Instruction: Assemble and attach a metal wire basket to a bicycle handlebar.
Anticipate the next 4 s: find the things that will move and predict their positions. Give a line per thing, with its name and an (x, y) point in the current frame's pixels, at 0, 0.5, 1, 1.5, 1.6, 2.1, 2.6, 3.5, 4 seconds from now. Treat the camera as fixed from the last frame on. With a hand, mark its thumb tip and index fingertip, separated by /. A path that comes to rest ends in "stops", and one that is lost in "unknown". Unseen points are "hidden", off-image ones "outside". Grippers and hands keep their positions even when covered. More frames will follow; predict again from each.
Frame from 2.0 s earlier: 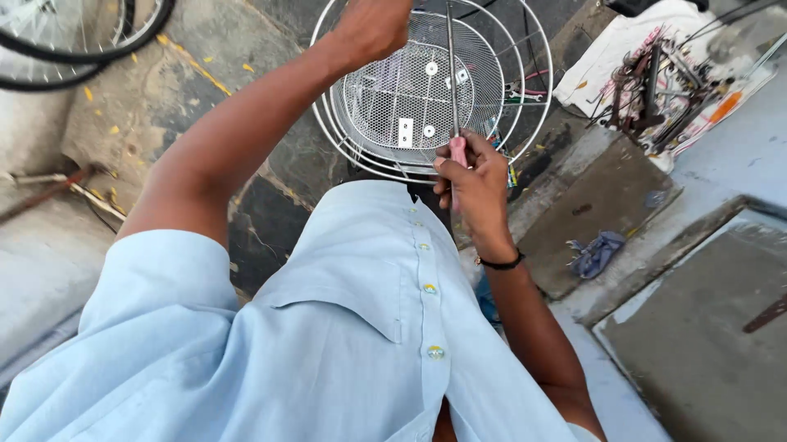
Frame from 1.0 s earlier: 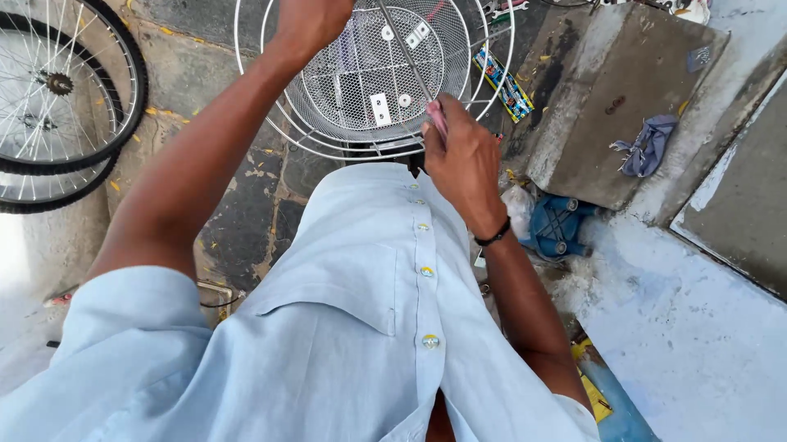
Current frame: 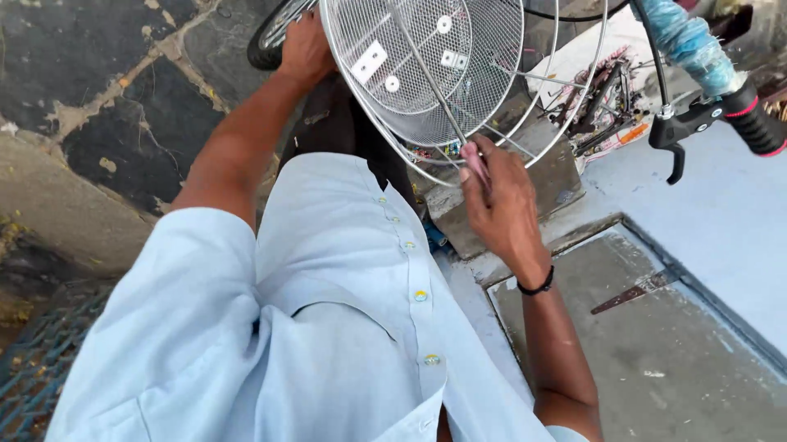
white wire basket: (449, 61) (420, 50) (442, 58) (436, 56) (440, 60) (446, 65) (444, 67) (456, 60) (446, 58)
pink-handled screwdriver: (457, 129) (341, 117) (336, 126) (448, 110) (418, 120) (398, 120) (397, 122) (436, 92) (418, 76)
left hand: (346, 43)/(341, 16) (320, 37)/(314, 35) (341, 55)/(331, 43) (308, 15)/(352, 7) (316, 21)/(357, 16) (305, 18)/(351, 4) (309, 14)/(353, 13) (314, 17)/(347, 16) (315, 37)/(354, 23)
right hand: (466, 173)/(476, 141) (374, 162)/(391, 147) (378, 166)/(396, 164) (452, 174)/(472, 156) (423, 169)/(444, 143) (410, 181)/(428, 159) (407, 185)/(427, 169) (463, 126)/(460, 97) (443, 98)/(440, 78)

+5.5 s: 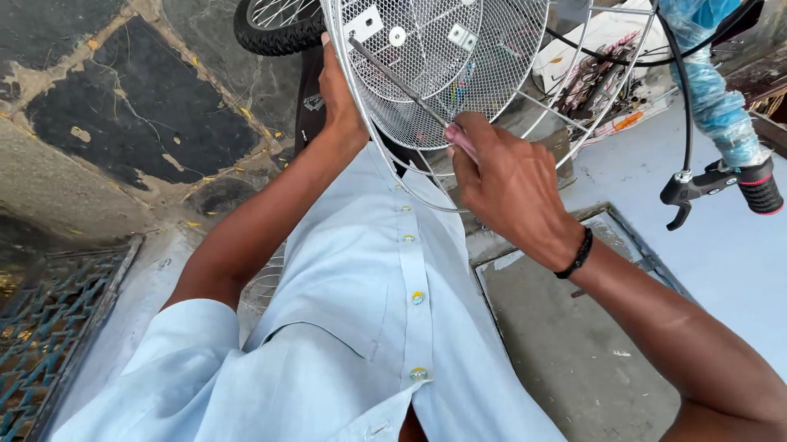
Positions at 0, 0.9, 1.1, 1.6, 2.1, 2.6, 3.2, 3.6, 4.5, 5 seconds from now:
white wire basket: (470, 59) (459, 53) (459, 51) (464, 48) (509, 43) (601, 25) stops
pink-handled screwdriver: (425, 107) (407, 75) (408, 79) (489, 26) outside stops
round metal washer: (397, 37) (397, 37) (397, 37) (397, 37) (439, 22) (503, 40) (636, 76) (751, 90) outside (665, 180)
left hand: (326, 40)/(359, 31) (323, 42)/(348, 36) (324, 40)/(353, 41) (323, 40)/(350, 38) (358, 35)/(367, 43) (356, 27)/(361, 40) (632, 88)/(655, 24) (684, 85)/(681, 76) outside (499, 29)/(540, 14)
right hand: (460, 145)/(463, 130) (454, 125)/(445, 82) (432, 97)/(428, 86) (501, 70)/(516, 47) (441, 59)/(444, 39) (466, 40)/(472, 23) (612, 68)/(621, 67) (724, 106)/(730, 82) (751, 222)/(753, 204) (639, 164)/(637, 142)

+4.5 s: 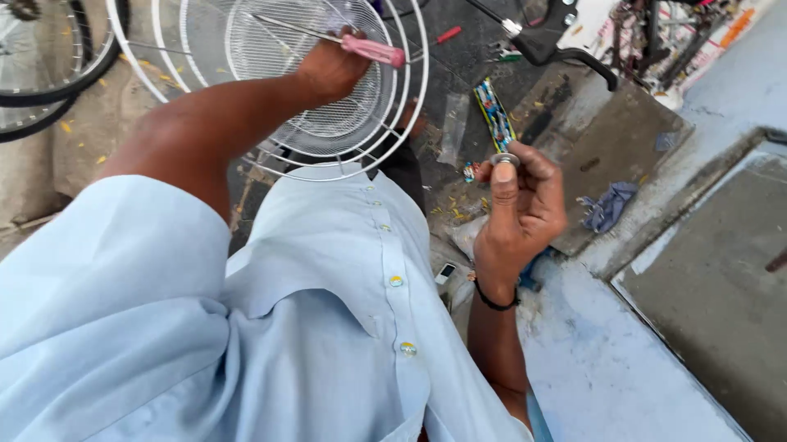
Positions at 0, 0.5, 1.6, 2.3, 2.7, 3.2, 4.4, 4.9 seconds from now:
white wire basket: (280, 55) (280, 55) (365, 65) (363, 65) (361, 67) (355, 64) (349, 60) (347, 60)
round metal washer: (504, 160) (370, 149) hidden (289, 96) hidden hidden hidden hidden
left hand: (352, 65)/(360, 52) (117, 99)/(125, 83) (241, 102)/(270, 93) (238, 100)/(272, 93) (240, 100)/(272, 95) (239, 98)/(271, 96) (245, 97)/(279, 95) (245, 96)/(280, 92)
right hand: (499, 165)/(509, 147) (358, 147)/(359, 131) (284, 100)/(281, 97) (283, 92)/(280, 83) (281, 88)/(277, 82) (292, 98)/(291, 90) stops

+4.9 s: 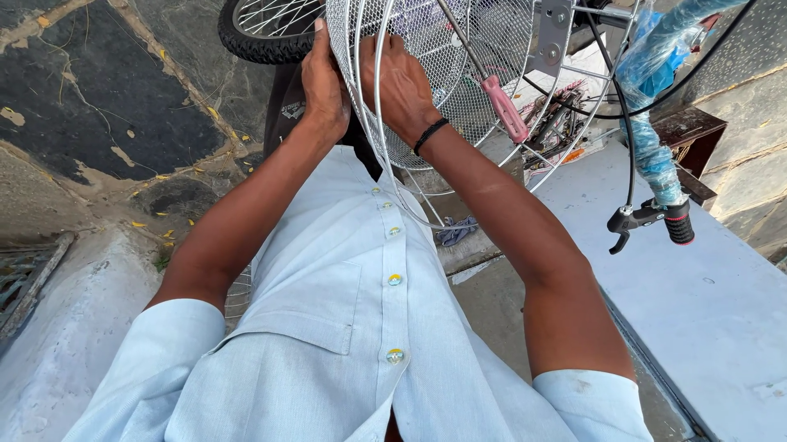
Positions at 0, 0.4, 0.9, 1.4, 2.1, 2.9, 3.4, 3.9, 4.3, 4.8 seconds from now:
white wire basket: (470, 74) (472, 73) (472, 71) (471, 71) (473, 73) (474, 75) (490, 65) stops
round metal washer: hidden hidden hidden hidden hidden hidden hidden (512, 179) (543, 144) (549, 151)
left hand: (317, 27)/(355, 38) (320, 24)/(359, 38) (320, 25)/(358, 36) (320, 21)/(360, 31) (322, 23)/(360, 31) (327, 18)/(363, 17) (274, 22)/(285, 13) (506, 193)/(511, 180) (538, 149)/(551, 120) (530, 155)/(551, 144)
right hand: (376, 66)/(376, 49) (380, 63)/(379, 49) (382, 57)/(382, 47) (381, 59)/(385, 52) (393, 61)/(394, 55) (458, 71)/(454, 47) (441, 78)/(443, 81) (540, 167)/(527, 170) (562, 173)/(558, 168) (554, 160)/(562, 142)

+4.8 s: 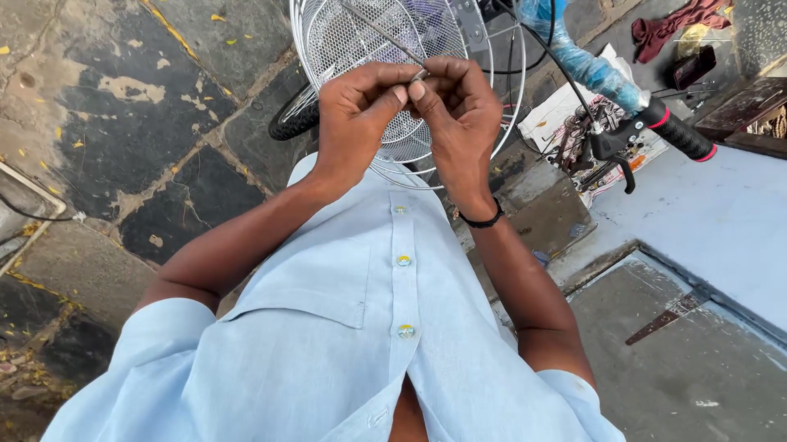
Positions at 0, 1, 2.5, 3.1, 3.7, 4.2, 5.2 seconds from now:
white wire basket: (403, 68) (439, 125) stops
left hand: (403, 90)/(415, 73) (306, 95)/(323, 101) (307, 91)/(325, 102) (308, 91)/(325, 105) (309, 92)/(324, 102) stops
right hand: (418, 82)/(424, 67) (349, 117)/(349, 114) (351, 116)/(348, 107) (346, 111)/(341, 102) (342, 113)/(343, 101) (349, 116)/(345, 102) (340, 110)/(346, 100)

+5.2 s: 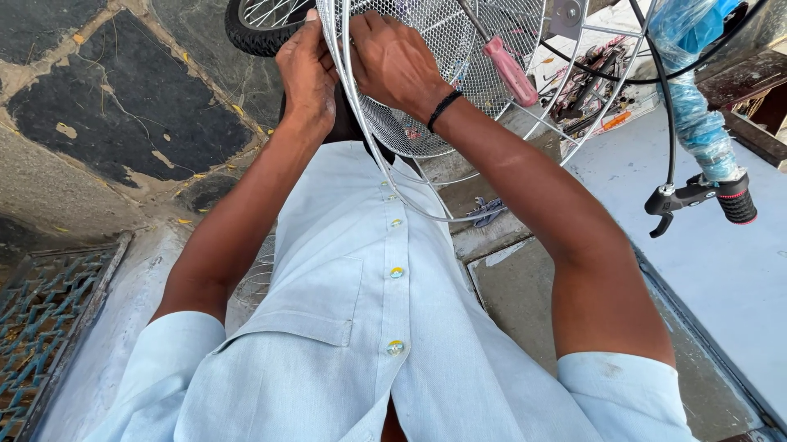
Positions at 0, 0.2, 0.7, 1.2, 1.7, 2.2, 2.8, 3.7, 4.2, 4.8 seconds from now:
white wire basket: (471, 64) (472, 64) (461, 68) (448, 56) (416, 50) (423, 62) (415, 72) stops
pink-handled screwdriver: (483, 32) (483, 32) (483, 32) (509, 63) (468, 12) (421, 136) (416, 115) (405, 112) (403, 109) (402, 105)
left hand: (311, 14)/(335, 28) (311, 16)/(337, 26) (304, 9)/(324, 22) (297, 12)/(321, 14) (304, 23)/(327, 31) (311, 20)/(331, 28) (319, 7)/(326, 22) stops
right hand: (349, 46)/(359, 32) (353, 50)/(357, 21) (351, 44)/(356, 19) (419, 22)/outside (474, 15)/(477, 19) (410, 209)/(424, 156) (425, 163)/(452, 157) (413, 137)/(453, 141) (415, 130)/(466, 133) (424, 129)/(500, 126)

